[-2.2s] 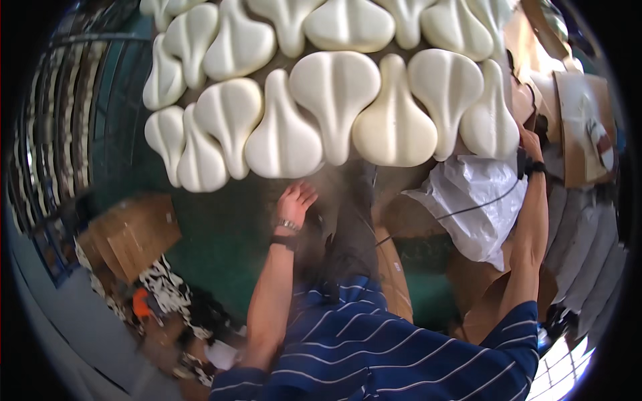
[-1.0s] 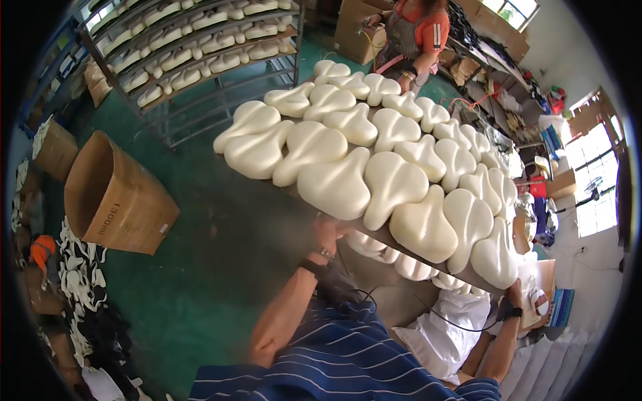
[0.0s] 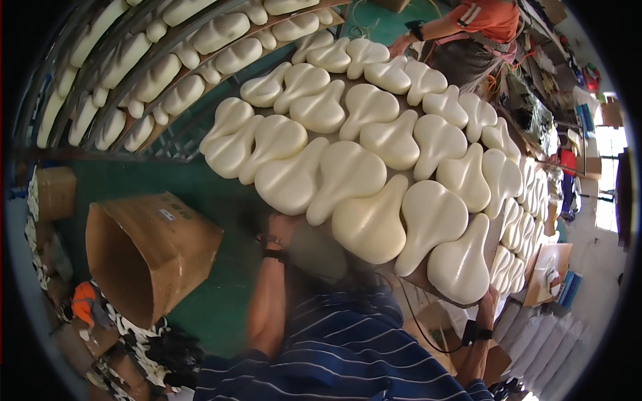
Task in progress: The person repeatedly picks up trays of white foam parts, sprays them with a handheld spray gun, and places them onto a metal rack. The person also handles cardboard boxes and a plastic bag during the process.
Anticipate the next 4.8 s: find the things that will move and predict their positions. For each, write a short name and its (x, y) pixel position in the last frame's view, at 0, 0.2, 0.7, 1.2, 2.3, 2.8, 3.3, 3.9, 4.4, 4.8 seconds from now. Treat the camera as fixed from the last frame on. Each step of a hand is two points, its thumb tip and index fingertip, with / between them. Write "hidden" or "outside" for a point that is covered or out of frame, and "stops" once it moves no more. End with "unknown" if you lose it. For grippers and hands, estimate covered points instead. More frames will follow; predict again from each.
wooden tray of white foam saddles: (371, 145) (343, 147) (293, 160) (272, 151) (219, 105) (230, 92) (227, 76) hidden hidden hidden
left hand: (290, 209)/(292, 200) (264, 204)/(268, 198) (210, 194)/(215, 193) (202, 159)/(205, 154) (153, 155)/(157, 155) (167, 139)/(171, 138) (226, 142)/(228, 146) (215, 143)/(212, 152) (189, 196)/(190, 194) (251, 199)/(246, 203)
right hand: (484, 284)/(475, 290) (437, 311)/(429, 317) (335, 325)/(327, 332) (313, 271)/(307, 275) (256, 149)/(249, 158) (269, 88)/(264, 91) (268, 74)/(268, 79) (267, 171)/(274, 176) (305, 210)/(314, 203) (361, 391)/(367, 391)

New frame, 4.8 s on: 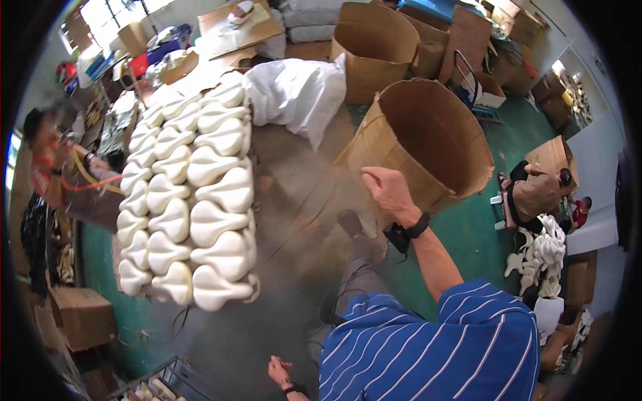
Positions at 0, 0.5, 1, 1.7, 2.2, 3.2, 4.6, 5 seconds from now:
large rounded open cardboard box: (421, 142) (432, 141) (431, 150) (390, 134) stops
metal spray gun with yellow hoses: hidden hidden (392, 151) (412, 176) (359, 93) (291, 281) (275, 276) (274, 239)
left hand: (273, 357)/(280, 360) (370, 142)/(355, 129) (382, 156)/(381, 156) (365, 260)/(370, 237) (305, 337)/(291, 342) (335, 336)/(335, 339) (330, 336)/(327, 334) (325, 314)/(324, 317)
right hand: (363, 181)/(364, 173) (414, 203)/(417, 205) (414, 214)/(416, 215) (397, 191)/(398, 194) (385, 96)/(385, 88) (286, 343)/(243, 360) (263, 335)/(221, 353) (247, 289)/(207, 307)

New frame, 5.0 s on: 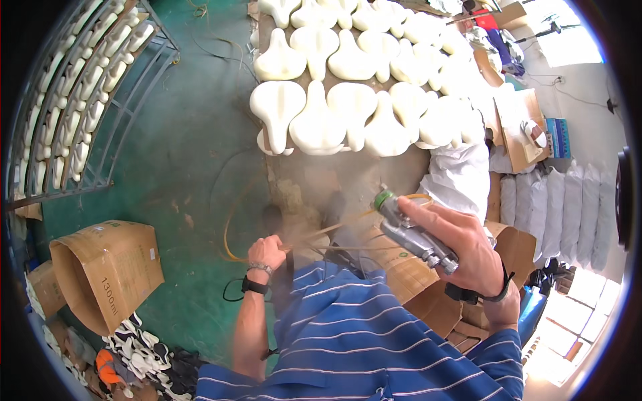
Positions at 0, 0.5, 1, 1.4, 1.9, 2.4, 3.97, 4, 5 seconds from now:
metal spray gun with yellow hoses: (413, 231) (467, 223) (473, 221) (462, 248) (494, 227) (491, 207) (503, 237) (501, 241) (524, 201)
left hand: (285, 248)/(279, 246) (339, 247)/(331, 245) (345, 250)/(335, 250) (333, 259)/(330, 254) (361, 246)/(355, 244) (370, 240)/(365, 237) (410, 231)/(401, 229) (409, 232)/(401, 230) (433, 220)/(427, 218)
right hand: (424, 247)/(408, 195) (488, 222)/(482, 184) (489, 238)/(485, 197) (480, 267)/(473, 227) (513, 242)/(506, 207) (512, 218)/(510, 184) (532, 231)/(530, 199) (530, 234)/(528, 203) (544, 206)/(544, 180)

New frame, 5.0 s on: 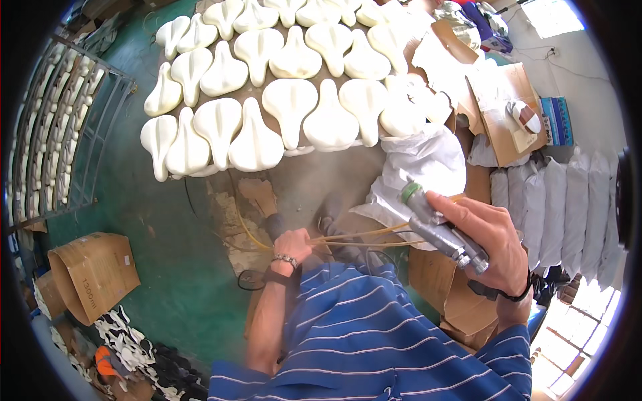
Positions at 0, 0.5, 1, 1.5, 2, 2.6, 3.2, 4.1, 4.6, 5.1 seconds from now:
metal spray gun with yellow hoses: (441, 228) (417, 210) (433, 238) (451, 233) (437, 267) (468, 264) (454, 235) (474, 235) (460, 192) (470, 242)
left hand: (311, 245)/(306, 241) (312, 246)/(305, 244) (311, 245)/(305, 243) (317, 240)/(314, 238) (318, 241)/(313, 239) (328, 238)/(322, 235) (332, 230)/(323, 228) (337, 229)/(329, 225) (336, 223)/(326, 218) (336, 231)/(331, 228)
right hand: (445, 256)/(429, 201) (433, 230)/(416, 173) (450, 247)/(449, 192) (466, 245)/(471, 191) (459, 273)/(461, 220) (485, 271)/(490, 220) (488, 234)/(495, 183) (507, 238)/(516, 197) (507, 209)/(510, 173) (508, 243)/(521, 206)

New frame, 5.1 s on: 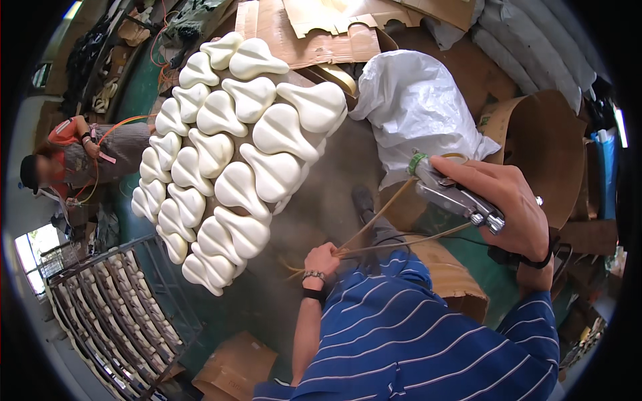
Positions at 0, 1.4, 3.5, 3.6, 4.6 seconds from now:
wooden tray of white foam saddles: (216, 155) (216, 155) (221, 187) (219, 188) (190, 223)
metal spray gun with yellow hoses: (453, 193) (439, 352) hidden hidden hidden
left hand: (339, 255)/(335, 254) (255, 301)/(252, 304) (255, 265)/(255, 256) (258, 263)/(258, 255) (243, 297)/(241, 292)
right hand: (465, 213)/(439, 160) (458, 320)/(451, 325) (364, 70)/(364, 75) (362, 70)/(362, 75) (326, 144)/(325, 137)

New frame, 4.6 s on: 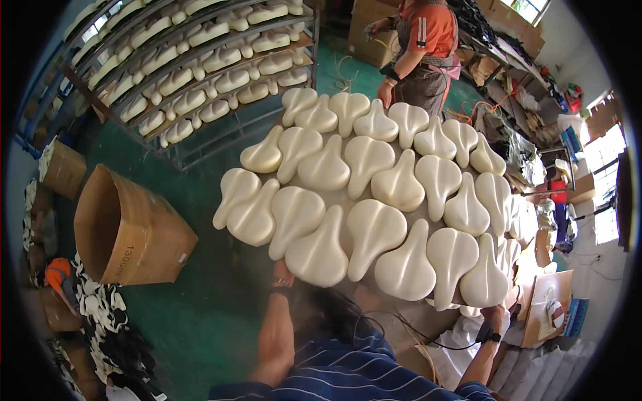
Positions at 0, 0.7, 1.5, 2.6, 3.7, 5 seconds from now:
wooden tray of white foam saddles: (376, 185) (349, 131) (295, 151) (281, 155) (227, 140) (227, 141)
metal shelving rack: (196, 75) (196, 75) (196, 75) (214, 83) (158, 93) (158, 93)
left hand: (289, 255)/(293, 250) (269, 226)/(271, 220) (103, 140)/(105, 142) (75, 48)/(75, 56) (161, 139)/(162, 132) (212, 195)/(216, 193)
right hand: (485, 307)/(487, 304) (476, 281)/(472, 283) (375, 294)/(380, 289) (335, 301)/(341, 305) (287, 260)/(288, 265) (272, 289)/(280, 290)

